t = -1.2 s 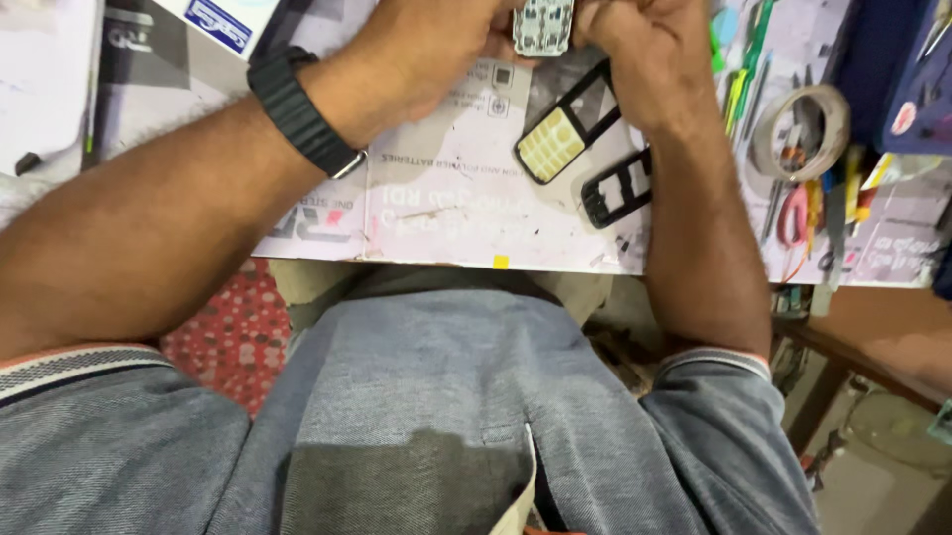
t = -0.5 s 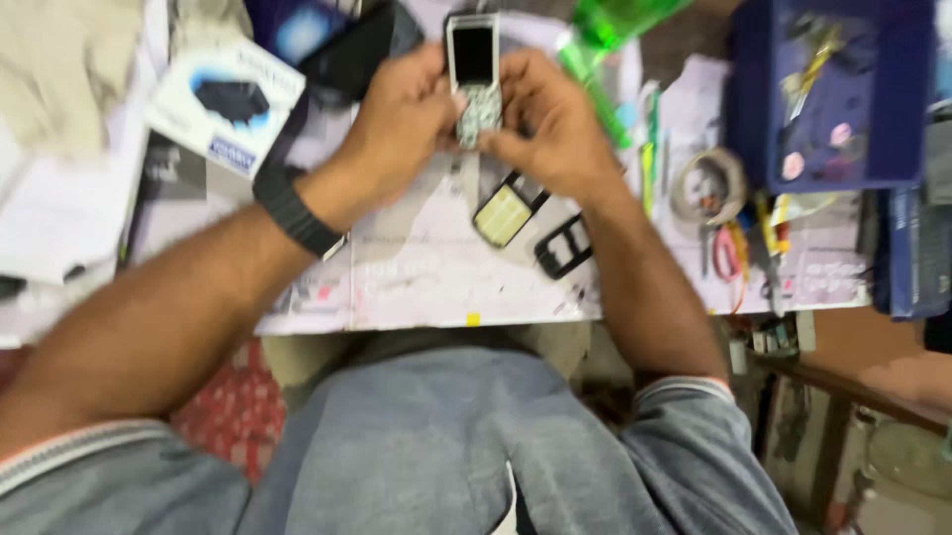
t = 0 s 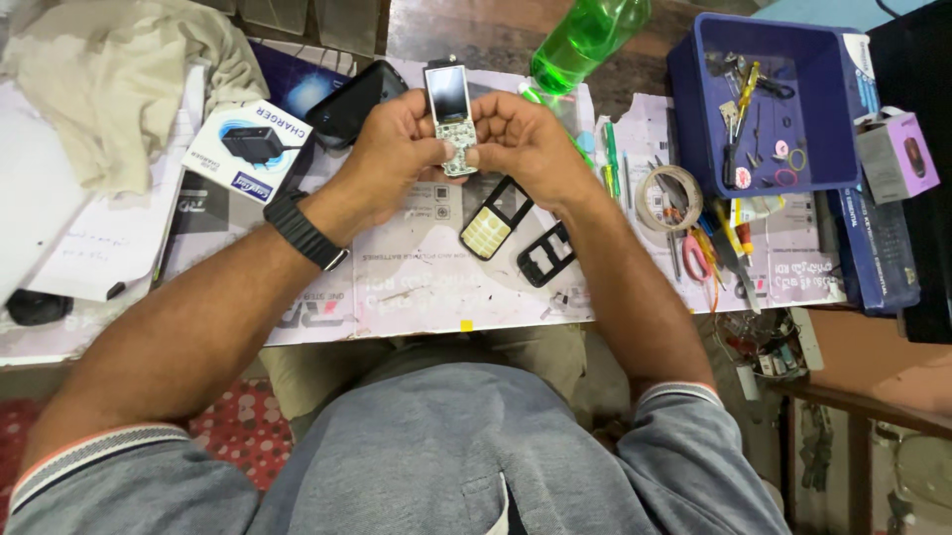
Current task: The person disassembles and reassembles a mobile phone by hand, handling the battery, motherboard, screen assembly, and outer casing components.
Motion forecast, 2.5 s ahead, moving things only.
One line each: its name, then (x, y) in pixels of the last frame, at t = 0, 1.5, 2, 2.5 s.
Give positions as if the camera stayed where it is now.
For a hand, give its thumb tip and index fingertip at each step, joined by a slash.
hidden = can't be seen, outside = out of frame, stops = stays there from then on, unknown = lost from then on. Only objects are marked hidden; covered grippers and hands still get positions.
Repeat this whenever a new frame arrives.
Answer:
phone motherboard with screen: (452, 119) hidden hidden (415, 143)

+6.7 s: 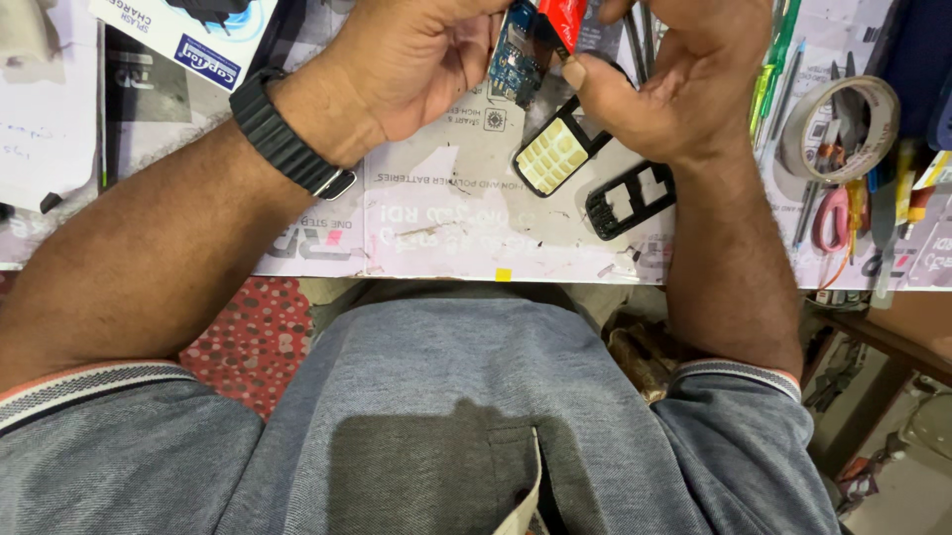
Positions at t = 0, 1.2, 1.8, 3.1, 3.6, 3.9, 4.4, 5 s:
phone motherboard with screen: (515, 45) (517, 64) (533, 39) outside outside (537, 5) (533, 1) outside
red phone battery: (564, 19) (550, 36) (602, 33) (570, 26) (577, 17) outside outside outside
left hand: (495, 6)/(491, 7) outside/(522, 5) outside/(514, 9) outside (565, 1)/outside outside outside/(473, 10) outside
right hand: (580, 54)/(613, 4) (573, 80)/outside (602, 102)/outside (603, 61)/outside (598, 40)/outside (598, 35)/outside (585, 51)/outside outside

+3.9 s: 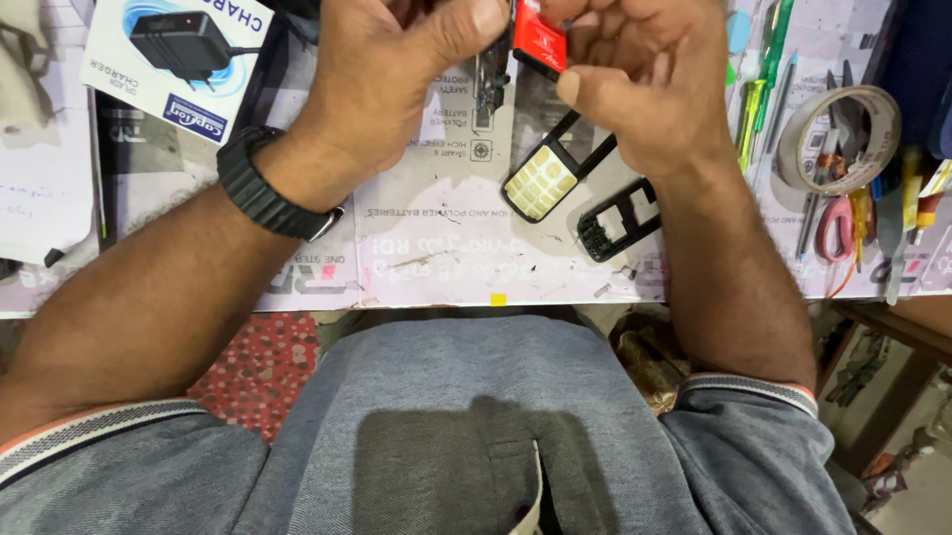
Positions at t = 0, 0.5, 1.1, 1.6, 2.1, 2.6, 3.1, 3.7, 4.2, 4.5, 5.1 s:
phone motherboard with screen: (492, 52) (489, 47) (505, 35) (509, 15) (488, 34) (493, 89) (487, 94) (484, 85) (486, 83) (479, 83) (477, 86)
red phone battery: (540, 39) (545, 34) outside outside (578, 7) (527, 70) (526, 72) (525, 58) (531, 58) (525, 62) (519, 65)
left hand: (490, 19)/(487, 15) (485, 26)/(432, 57) (495, 15)/(489, 10) (496, 17)/outside (464, 17)/outside (483, 31)/(483, 62) (474, 32)/(470, 64) (471, 11)/(480, 43) (473, 11)/(498, 34) (475, 11)/(509, 23) (474, 15)/(504, 27)
right hand: (561, 73)/(551, 21) (547, 91)/(612, 8) (693, 6)/(641, 33) outside (615, 80)/outside (534, 117)/(562, 32) (542, 124)/(559, 37) (539, 116)/(564, 33) (543, 112)/(571, 35) (540, 117)/(563, 38) (537, 122)/(558, 40)

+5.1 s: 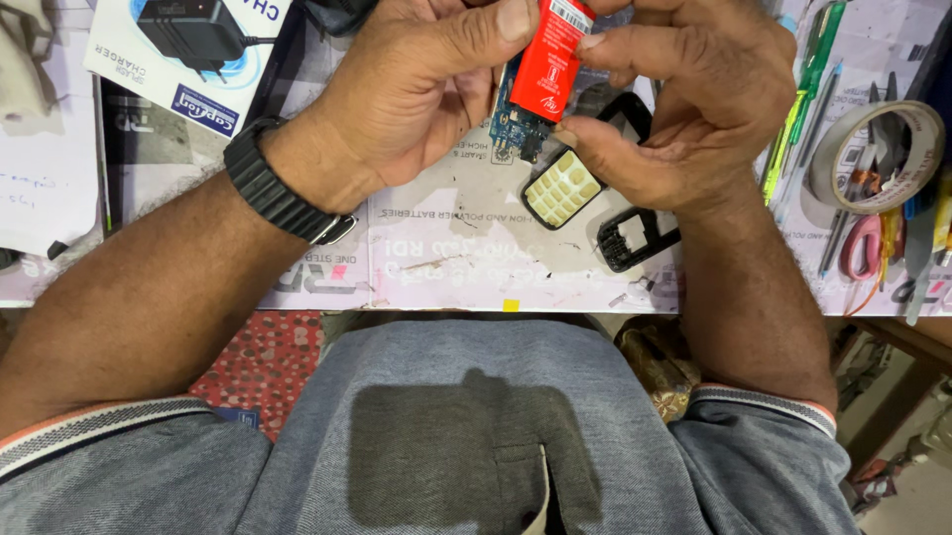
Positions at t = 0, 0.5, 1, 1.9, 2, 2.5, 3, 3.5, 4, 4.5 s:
phone motherboard with screen: (506, 83) (507, 83) (516, 79) (558, 32) (557, 30) (553, 33) (559, 40) stops
red phone battery: (550, 62) (550, 62) (558, 59) (589, 23) (593, 21) (570, 21) (547, 22) (525, 22) stops
left hand: (508, 8)/(537, 21) (510, 17)/(529, 30) (504, 2)/(517, 45) (537, 29)/(508, 64) (540, 28)/(506, 60) (545, 38)/(488, 47) (549, 42)/(495, 54) (548, 47)/(489, 61) (545, 51)/(491, 63) (541, 50)/(494, 65)
right hand: (564, 122)/(594, 38) (556, 137)/(592, 44) (562, 133)/outside (568, 93)/outside (568, 87)/outside (599, 69)/(579, 27) (593, 69)/(580, 54) (587, 66)/(585, 65) (589, 66)/(580, 68) (590, 64)/(578, 58)

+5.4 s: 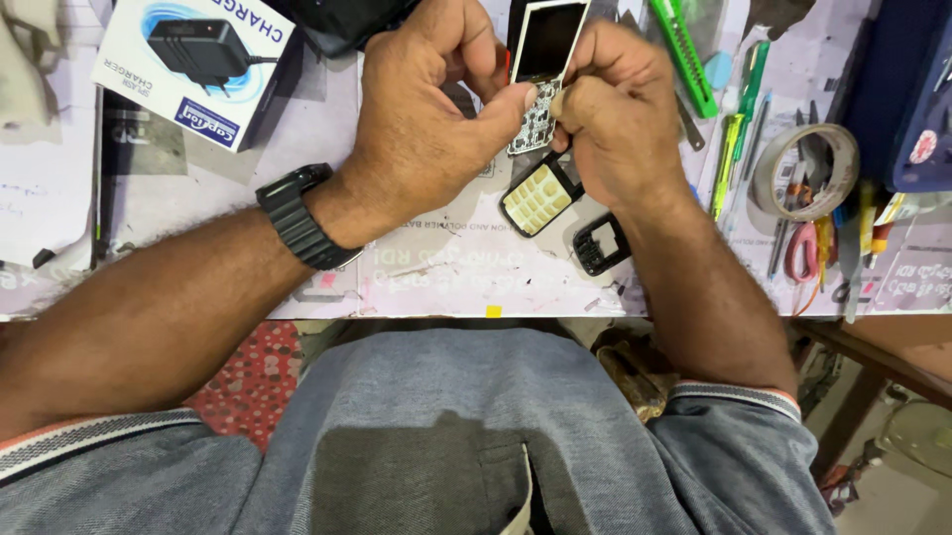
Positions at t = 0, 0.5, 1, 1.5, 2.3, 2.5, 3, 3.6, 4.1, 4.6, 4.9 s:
phone motherboard with screen: (543, 77) (542, 76) (544, 70) (539, 57) (531, 52) (531, 50) (533, 46) (532, 56) stops
left hand: (527, 84)/(480, 71) (528, 82)/(479, 73) (531, 73)/(479, 67) (526, 65)/(474, 49) (520, 59)/(456, 58) (520, 51)/(461, 62) (522, 49)/(462, 61) (524, 54)/(477, 64) (526, 57)/(486, 66) stops
right hand: (562, 93)/(561, 87) (565, 95)/(559, 89) (565, 85)/(557, 80) (658, 37)/(638, 18) (754, 1)/(687, 17) (750, 5)/(684, 21) outside/(688, 18) (739, 9)/(671, 25) (732, 8)/(668, 20) (721, 8)/(662, 24) (720, 7)/(662, 25)

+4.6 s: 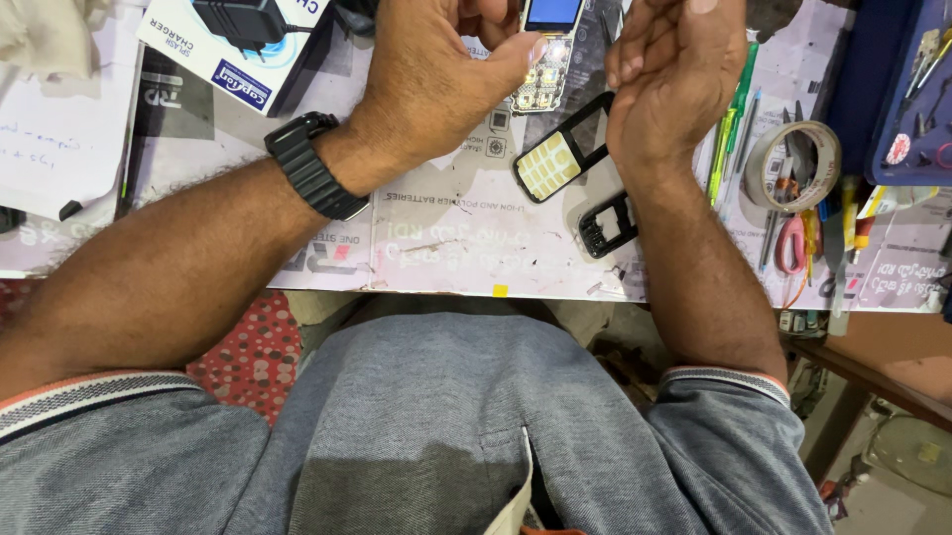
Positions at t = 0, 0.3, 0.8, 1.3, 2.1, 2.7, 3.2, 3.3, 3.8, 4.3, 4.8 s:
phone motherboard with screen: (549, 37) (548, 39) (548, 40) (549, 44) (548, 55) (547, 60) (549, 67) (550, 67) (551, 79) (547, 81) (546, 89)
left hand: (542, 36)/(512, 43) (538, 40)/(509, 45) (540, 42)/(513, 43) (533, 49)/(507, 53) (543, 55)/(505, 65) (541, 60)/(506, 69) (540, 64)/(507, 75) (536, 66)/(506, 76) (537, 81)/(503, 86) (537, 81)/(508, 94) (541, 85)/(510, 103)
right hand: outside/(660, 15) outside/(661, 16) outside/(659, 18) (703, 1)/(655, 18) (698, 3)/(644, 31) (682, 0)/(639, 33) outside/(632, 46) outside/(632, 46) (668, 2)/(631, 32) (666, 9)/(629, 61) (650, 11)/(629, 68)

